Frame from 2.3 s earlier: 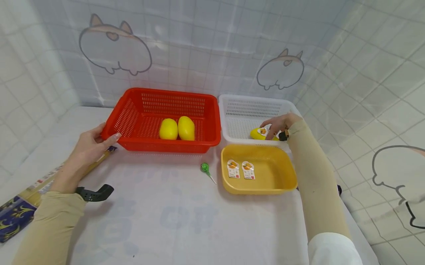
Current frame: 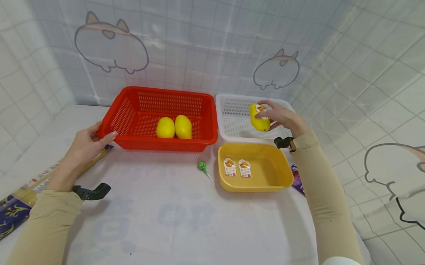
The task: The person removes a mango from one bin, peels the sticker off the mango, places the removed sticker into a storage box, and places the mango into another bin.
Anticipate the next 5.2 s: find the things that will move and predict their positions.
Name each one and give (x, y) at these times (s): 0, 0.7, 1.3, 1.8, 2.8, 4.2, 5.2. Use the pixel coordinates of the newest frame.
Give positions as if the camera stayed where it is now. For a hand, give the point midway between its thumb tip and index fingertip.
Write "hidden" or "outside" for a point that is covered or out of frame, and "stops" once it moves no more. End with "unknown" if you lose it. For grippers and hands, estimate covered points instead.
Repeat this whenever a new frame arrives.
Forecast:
yellow mango: (260, 118) (257, 119) (249, 126) (234, 138) (208, 160) (186, 184) (186, 184)
white fruit label sticker: (262, 111) (261, 112) (253, 119) (238, 132) (213, 155) (188, 181) (188, 179)
left hand: (100, 125) (100, 125) (100, 125) (100, 124) (100, 124) (98, 123) (144, 134)
right hand: (251, 109) (250, 111) (240, 118) (224, 131) (197, 156) (175, 183) (178, 182)

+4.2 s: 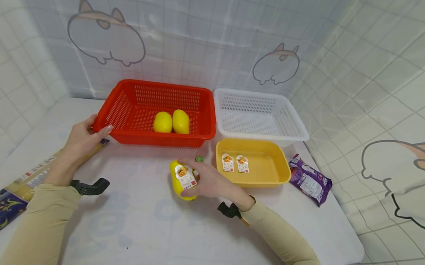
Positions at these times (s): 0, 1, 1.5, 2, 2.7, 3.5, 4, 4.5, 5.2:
left hand: (93, 118) (140, 129) (162, 162) (172, 176) (179, 179) stops
right hand: (172, 179) (175, 178) (176, 176) (174, 175) (176, 173) (183, 170) (183, 167) stops

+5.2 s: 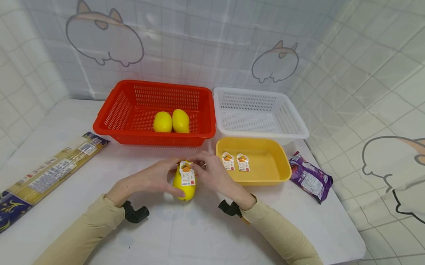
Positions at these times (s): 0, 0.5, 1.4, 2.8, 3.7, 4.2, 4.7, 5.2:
white fruit label sticker: (187, 174) (187, 174) (187, 175) (196, 166) (210, 156) (220, 156) (228, 154) (240, 152)
right hand: (182, 165) (183, 167) (181, 169) (191, 160) (207, 152) (216, 156) (224, 155) (236, 154)

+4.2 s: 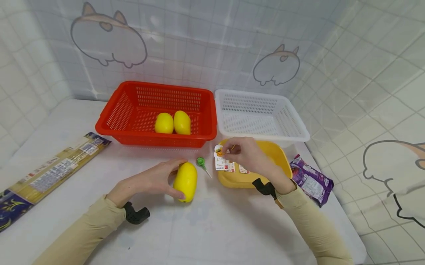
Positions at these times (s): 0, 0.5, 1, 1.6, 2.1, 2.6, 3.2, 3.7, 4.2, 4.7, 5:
white fruit label sticker: (221, 158) (229, 155) (242, 154) (249, 154) (253, 159) (257, 164) stops
right hand: (217, 157) (225, 157) (237, 156) (245, 155) (248, 160) (253, 163) stops

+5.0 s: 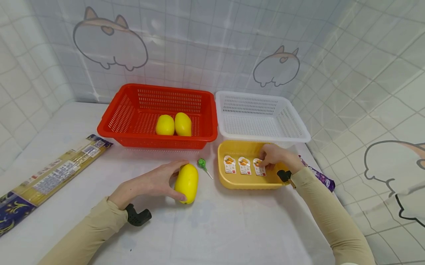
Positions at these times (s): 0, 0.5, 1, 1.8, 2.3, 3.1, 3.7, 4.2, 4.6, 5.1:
right hand: (254, 165) (255, 164) (255, 163) (257, 161) (258, 158) (234, 158) (223, 162) (213, 162) (200, 168) (186, 174)

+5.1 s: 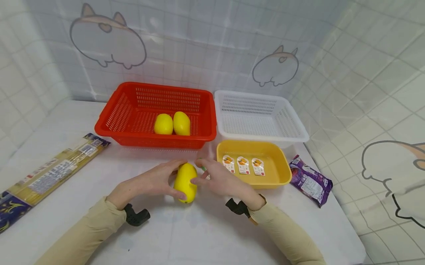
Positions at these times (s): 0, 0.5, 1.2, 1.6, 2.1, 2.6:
left hand: (182, 181) (181, 181) (167, 163) (158, 153) (142, 137) (106, 116)

